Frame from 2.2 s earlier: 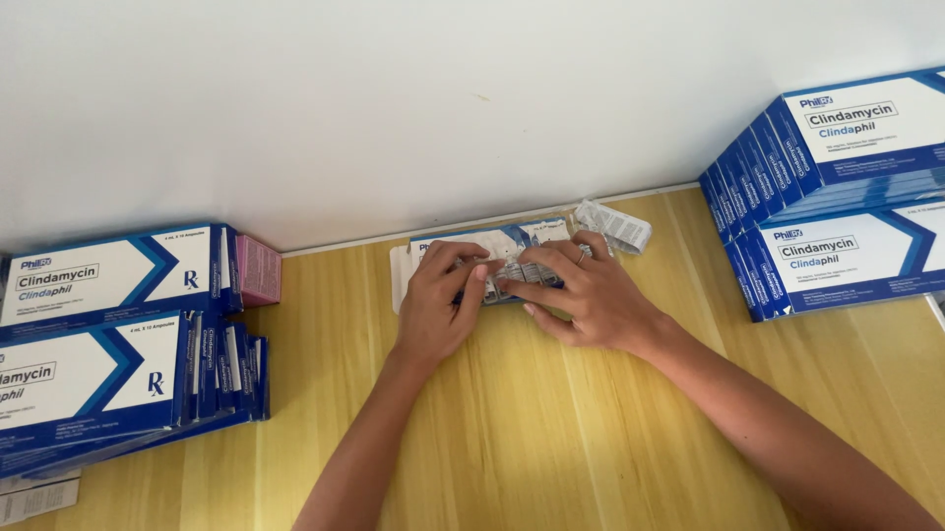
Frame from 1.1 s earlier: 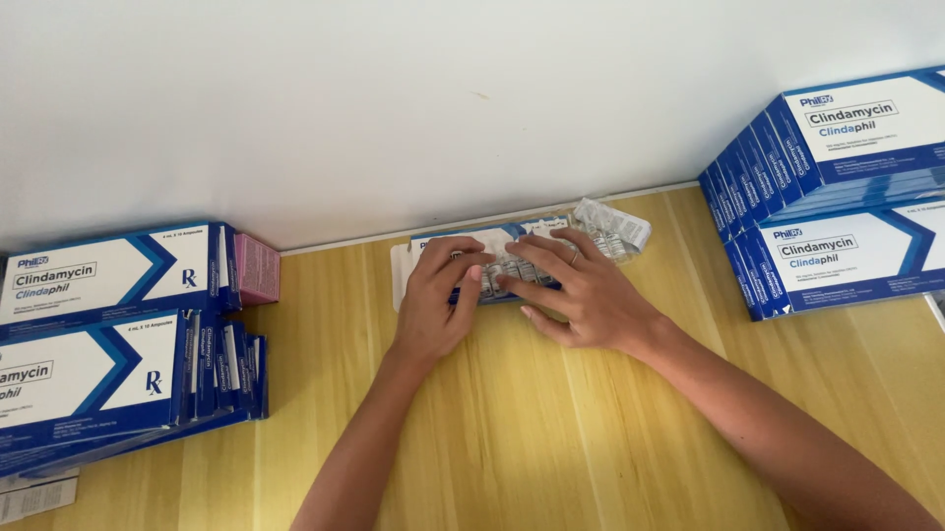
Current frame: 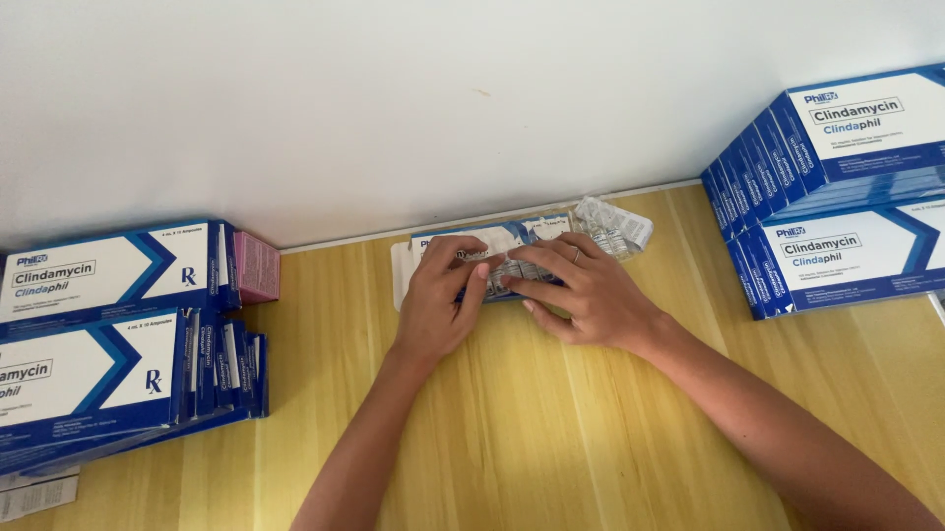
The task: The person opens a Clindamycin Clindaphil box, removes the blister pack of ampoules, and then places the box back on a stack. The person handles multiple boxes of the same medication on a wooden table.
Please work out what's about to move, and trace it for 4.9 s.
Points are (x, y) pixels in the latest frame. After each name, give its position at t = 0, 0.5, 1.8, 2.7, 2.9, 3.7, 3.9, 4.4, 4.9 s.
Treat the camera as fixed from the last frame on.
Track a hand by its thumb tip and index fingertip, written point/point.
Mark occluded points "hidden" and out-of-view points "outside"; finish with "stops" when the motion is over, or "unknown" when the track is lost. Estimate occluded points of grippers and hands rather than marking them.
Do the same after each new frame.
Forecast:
left hand: (484, 265)/(499, 257) (483, 264)/(497, 259) (462, 251)/(481, 255) (466, 255)/(481, 261) (468, 256)/(484, 262) (481, 273)/(486, 252) (521, 307)/(505, 261) (514, 295)/(515, 254) (511, 296)/(515, 254)
right hand: (527, 303)/(509, 286) (527, 304)/(507, 288) (517, 316)/(484, 289) (526, 302)/(496, 283) (528, 300)/(497, 284) (524, 297)/(522, 248) (524, 295)/(527, 242) (533, 290)/(532, 246) (524, 290)/(542, 248)

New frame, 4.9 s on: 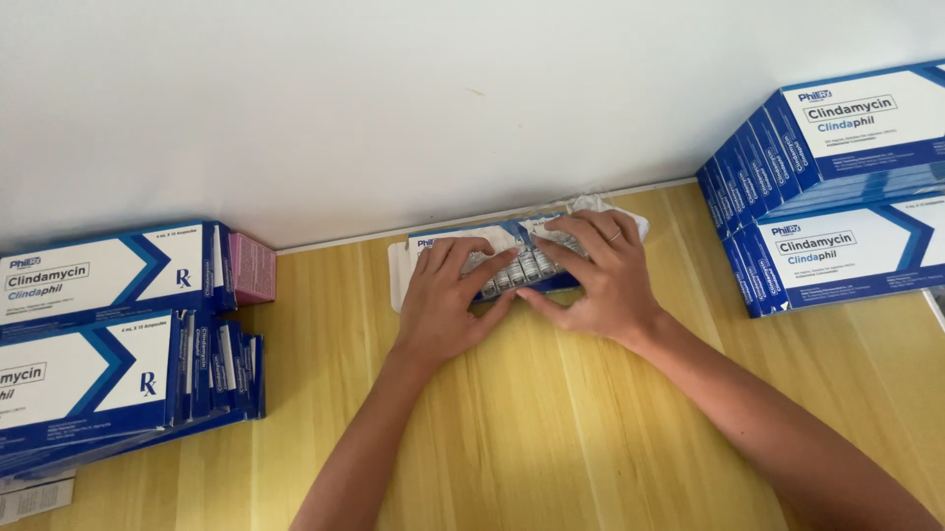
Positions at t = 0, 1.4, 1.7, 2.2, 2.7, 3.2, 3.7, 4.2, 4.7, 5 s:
folded white paper leaflet: (616, 218) (629, 203) (646, 191) (617, 205) (627, 201) (643, 186) (638, 197) (606, 211) (578, 234) (577, 230)
left hand: (510, 294)/(514, 253) (517, 303)/(482, 227) (515, 303)/(484, 228) (512, 304)/(477, 232) (508, 302)/(474, 237) (508, 304)/(475, 243) stops
right hand: (523, 289)/(541, 247) (659, 214)/(656, 177) (676, 211)/(663, 163) (651, 220)/(635, 179) (654, 204)/(641, 178) (669, 189)/(663, 165) (650, 198)/(654, 178) (609, 211)/(610, 202) (623, 210)/(610, 189) (610, 214)/(618, 179)

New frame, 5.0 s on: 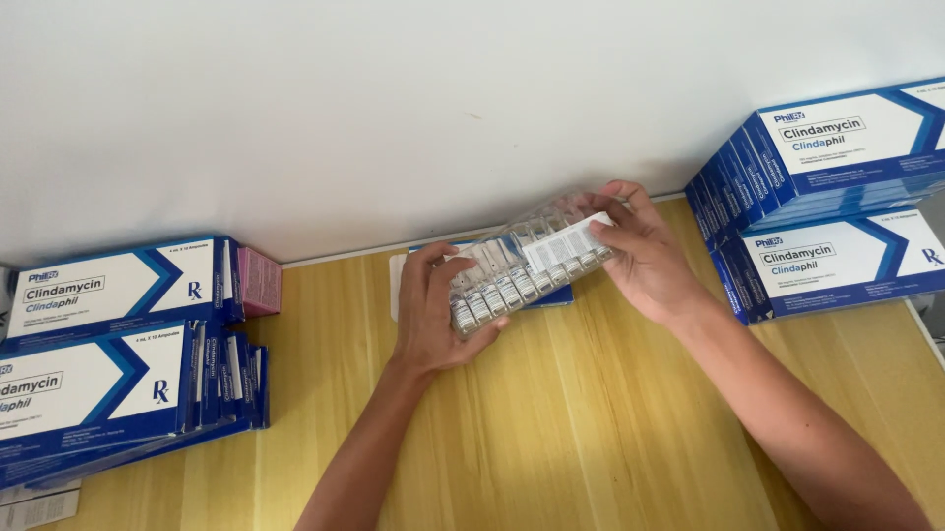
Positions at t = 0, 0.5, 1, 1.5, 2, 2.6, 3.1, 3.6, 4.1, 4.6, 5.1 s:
blue and white Clindamycin box: (490, 276) (490, 276) (490, 276) (490, 276) (490, 276) (490, 276) (497, 278) (561, 281) (565, 281) (577, 292) (580, 293)
clear blister tray of ampoules: (526, 265) (526, 266) (519, 261) (510, 249) (492, 247) (478, 257) (418, 268) (393, 272) (394, 270) (415, 266) (414, 269)
folded white paper leaflet: (569, 243) (564, 238) (561, 238) (561, 234) (543, 244) (524, 242) (479, 266) (459, 272) (452, 267) (470, 258) (471, 262)
left hand: (503, 317)/(468, 260) (502, 318)/(464, 263) (499, 316)/(458, 260) (495, 307)/(436, 206) (450, 268)/(476, 227) (412, 258)/(457, 234) (345, 265)/(390, 237) (326, 265)/(377, 245) (331, 267)/(376, 246) (362, 265)/(403, 247) (360, 267)/(397, 248)
right hand: (599, 228)/(606, 195) (610, 213)/(584, 179) (599, 219)/(593, 202) (593, 223)/(576, 217) (576, 238)/(558, 228) (557, 251)/(552, 232) (531, 303)/(522, 246) (608, 318)/(573, 241) (516, 337)/(490, 285) (535, 339)/(502, 293) (538, 336)/(519, 273)

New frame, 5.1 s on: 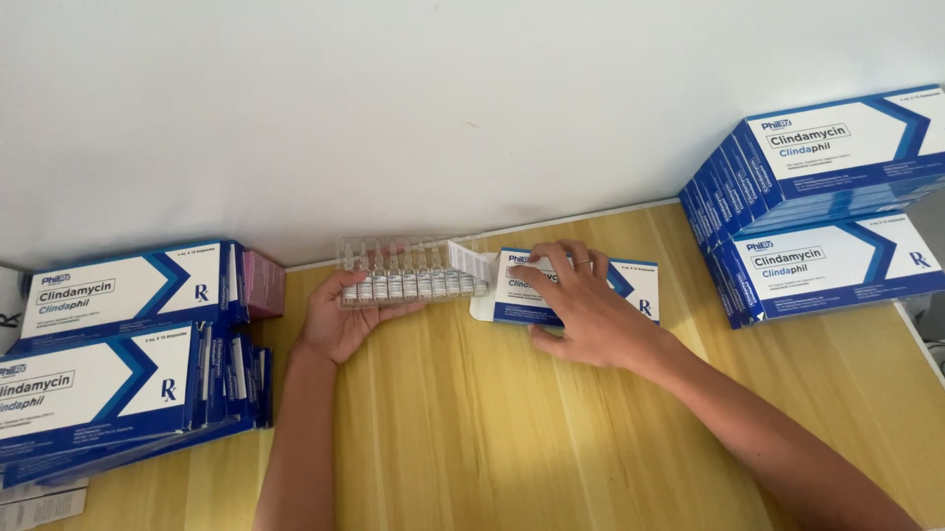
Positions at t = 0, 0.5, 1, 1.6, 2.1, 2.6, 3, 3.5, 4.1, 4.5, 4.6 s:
clear blister tray of ampoules: (413, 270) (422, 277) (425, 277) (423, 279) (424, 278) (430, 280) (434, 283) stops
folded white paper leaflet: (470, 263) (470, 277) (478, 272) (474, 273) (474, 273) (472, 281) stops
left hand: (361, 269)/(396, 250) (369, 271)/(410, 255) (373, 273)/(413, 263) (372, 275)/(416, 271) (374, 274)/(417, 269) (380, 274)/(424, 268) (386, 276)/(429, 272) (391, 274)/(428, 275) (394, 274)/(433, 266) (398, 277)/(436, 275) (398, 278)/(438, 275)
right hand: (536, 336)/(516, 273) (534, 332)/(517, 268) (539, 334)/(522, 250) (538, 330)/(506, 250) (517, 328)/(508, 248) (515, 332)/(502, 249) (517, 336)/(499, 252) (515, 340)/(497, 254) (514, 335)/(500, 249) stops

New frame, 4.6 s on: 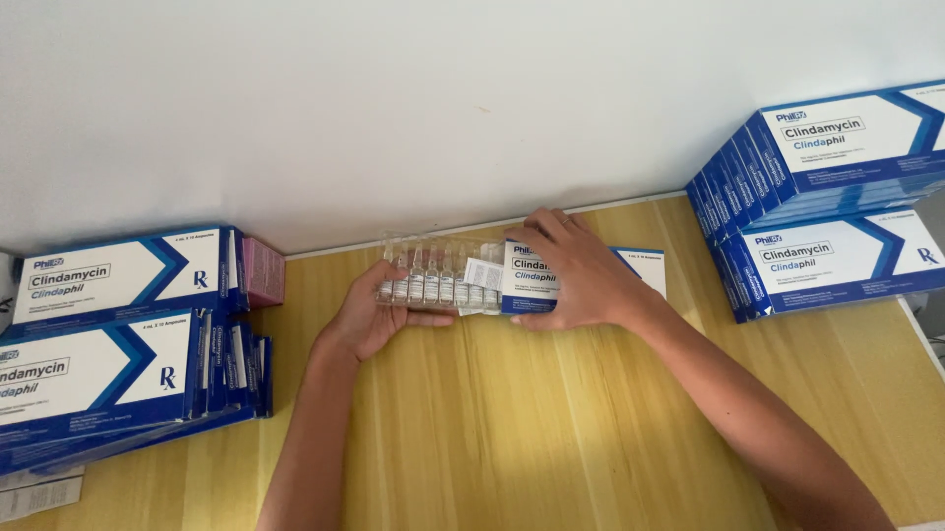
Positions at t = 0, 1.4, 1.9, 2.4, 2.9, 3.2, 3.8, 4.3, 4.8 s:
left hand: (403, 267)/(443, 265) (404, 284)/(443, 278) (405, 280)/(444, 284) (406, 283)/(445, 280) (405, 267)/(444, 268) stops
right hand: (523, 321)/(511, 234) (531, 333)/(496, 242) (534, 337)/(497, 251) (536, 338)/(496, 255) (530, 337)/(495, 241) (526, 335)/(489, 244) (525, 334)/(496, 254) stops

